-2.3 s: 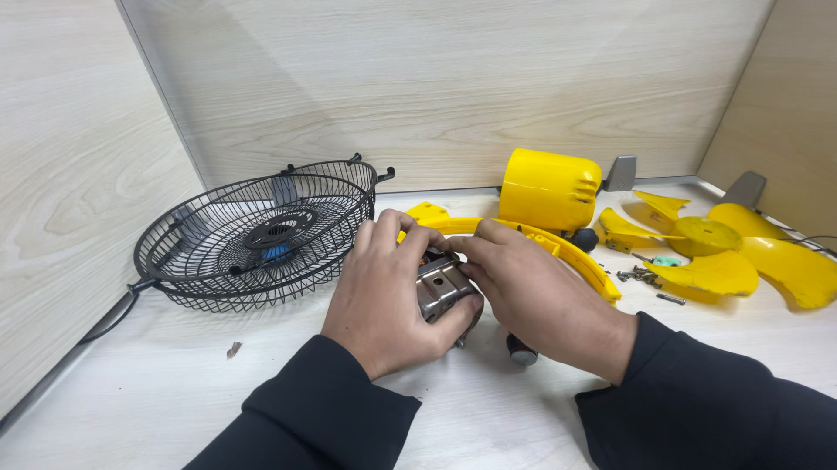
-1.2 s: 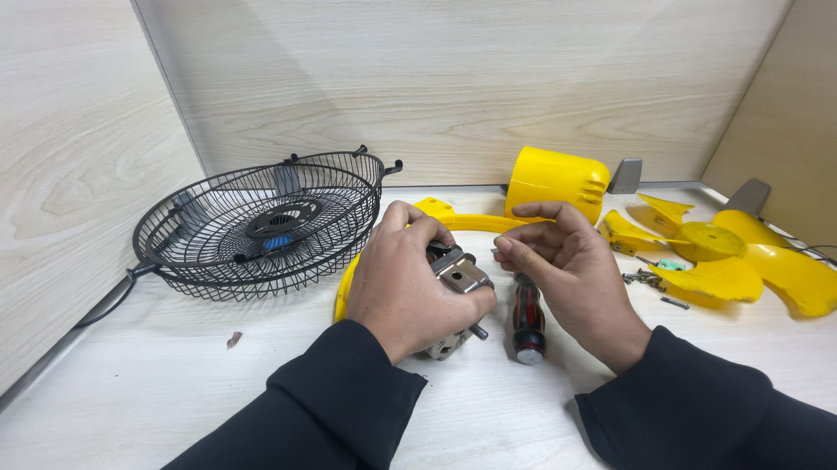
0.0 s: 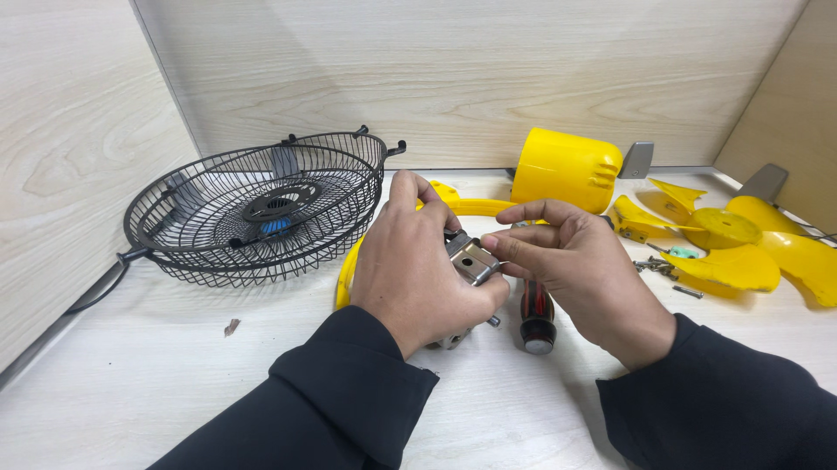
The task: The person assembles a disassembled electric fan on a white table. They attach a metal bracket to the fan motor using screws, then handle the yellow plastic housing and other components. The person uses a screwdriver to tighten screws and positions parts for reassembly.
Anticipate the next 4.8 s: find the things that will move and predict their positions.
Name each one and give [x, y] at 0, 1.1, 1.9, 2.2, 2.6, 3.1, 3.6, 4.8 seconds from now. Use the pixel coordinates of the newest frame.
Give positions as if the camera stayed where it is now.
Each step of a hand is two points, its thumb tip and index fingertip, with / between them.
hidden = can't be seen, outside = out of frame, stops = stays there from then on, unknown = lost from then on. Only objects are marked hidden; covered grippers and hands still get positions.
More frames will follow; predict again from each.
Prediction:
right hand: [499, 239]/[498, 222] [490, 247]/[500, 236] [501, 245]/[504, 236] [495, 241]/[507, 234] [491, 245]/[502, 234] [503, 242]/[502, 237] [504, 243]/[503, 235] [499, 246]/[485, 250]

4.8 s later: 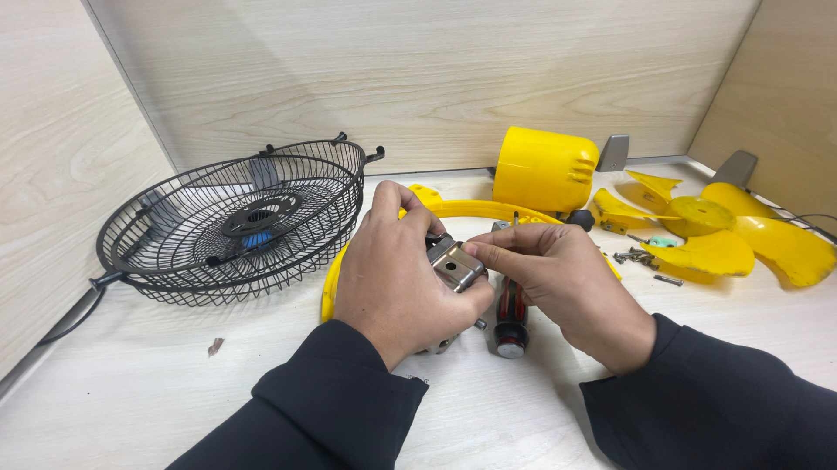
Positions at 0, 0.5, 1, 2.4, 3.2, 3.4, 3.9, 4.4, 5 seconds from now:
right hand: [479, 250]/[467, 255] [485, 244]/[472, 259] [476, 249]/[478, 269] [488, 252]/[470, 261] [480, 255]/[474, 251] [481, 255]/[474, 260] [473, 243]/[471, 266] [479, 240]/[469, 260] [482, 236]/[467, 256]

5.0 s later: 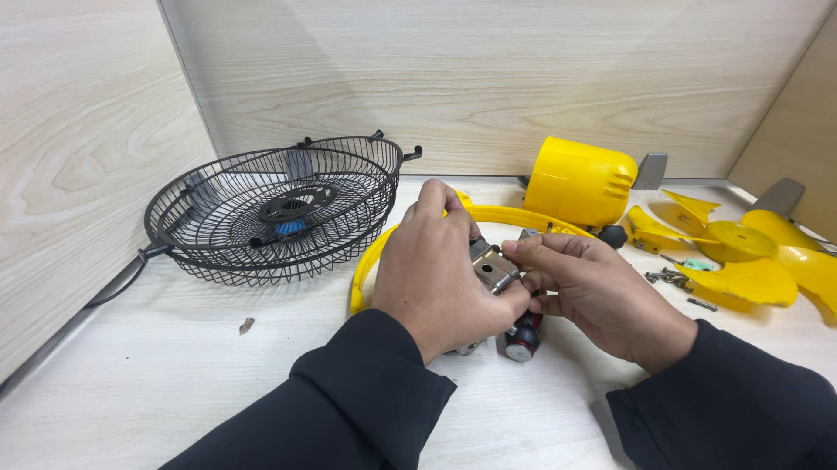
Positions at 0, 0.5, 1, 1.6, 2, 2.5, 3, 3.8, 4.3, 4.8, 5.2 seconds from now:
right hand: [518, 244]/[501, 262] [518, 247]/[504, 265] [518, 258]/[505, 260] [509, 255]/[505, 273] [510, 247]/[501, 271] [517, 245]/[500, 258] [520, 246]/[504, 254] [521, 237]/[496, 245] [518, 241]/[499, 238] [516, 239]/[493, 257] [515, 239]/[498, 260]

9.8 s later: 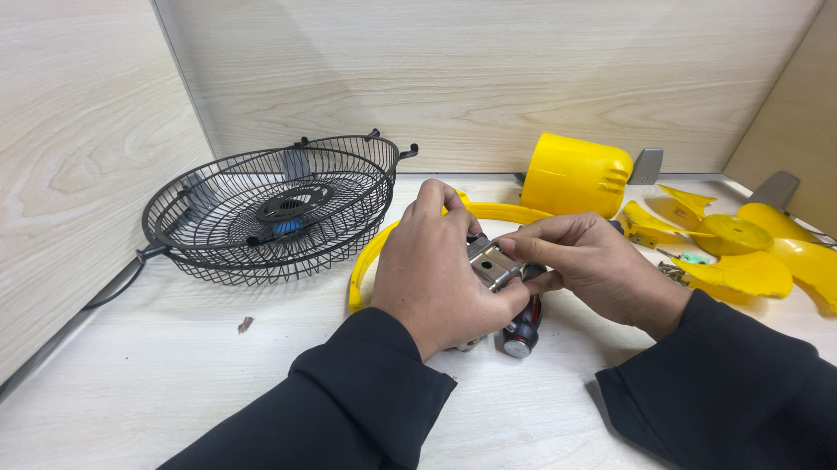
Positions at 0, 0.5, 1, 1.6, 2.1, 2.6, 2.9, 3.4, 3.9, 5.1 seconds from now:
right hand: [515, 242]/[499, 252] [513, 247]/[498, 253] [515, 252]/[498, 247] [526, 265]/[506, 246] [521, 264]/[504, 252] [521, 265]/[503, 259] [520, 264]/[509, 248] [527, 274]/[506, 253] [522, 268]/[510, 252] [519, 263]/[507, 249]

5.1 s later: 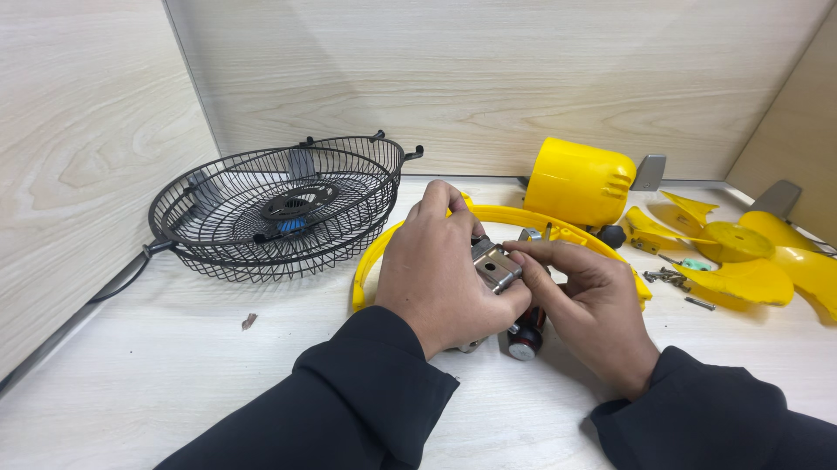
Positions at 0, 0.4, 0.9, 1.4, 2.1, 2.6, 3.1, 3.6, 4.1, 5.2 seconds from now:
left hand: [518, 286]/[467, 242] [522, 286]/[468, 242] [521, 288]/[470, 244] [521, 289]/[473, 243] [516, 290]/[473, 246] [517, 291]/[473, 249] [516, 291]/[470, 249] [514, 291]/[471, 249] [516, 284]/[472, 243] [524, 290]/[481, 232]
right hand: [521, 264]/[510, 250] [536, 277]/[512, 252] [537, 282]/[510, 252] [536, 284]/[511, 252] [535, 290]/[517, 257] [534, 290]/[513, 253] [533, 294]/[510, 253] [530, 293]/[507, 254] [526, 293]/[510, 262] [540, 269]/[532, 254]

